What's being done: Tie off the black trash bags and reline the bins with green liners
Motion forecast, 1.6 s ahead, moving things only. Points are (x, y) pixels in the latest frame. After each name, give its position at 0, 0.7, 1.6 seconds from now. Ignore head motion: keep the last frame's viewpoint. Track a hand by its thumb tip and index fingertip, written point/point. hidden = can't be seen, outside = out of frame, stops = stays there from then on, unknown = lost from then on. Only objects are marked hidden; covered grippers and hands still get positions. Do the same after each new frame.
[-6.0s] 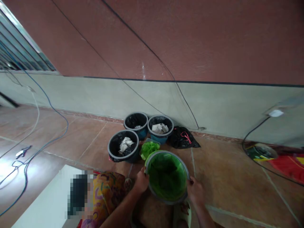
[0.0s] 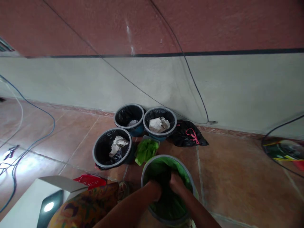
left hand: (162, 197)/(163, 194) (145, 172)/(147, 158) (154, 165)/(157, 153)
right hand: (171, 178)/(167, 173) (189, 191)/(194, 181) (181, 172)/(184, 161)

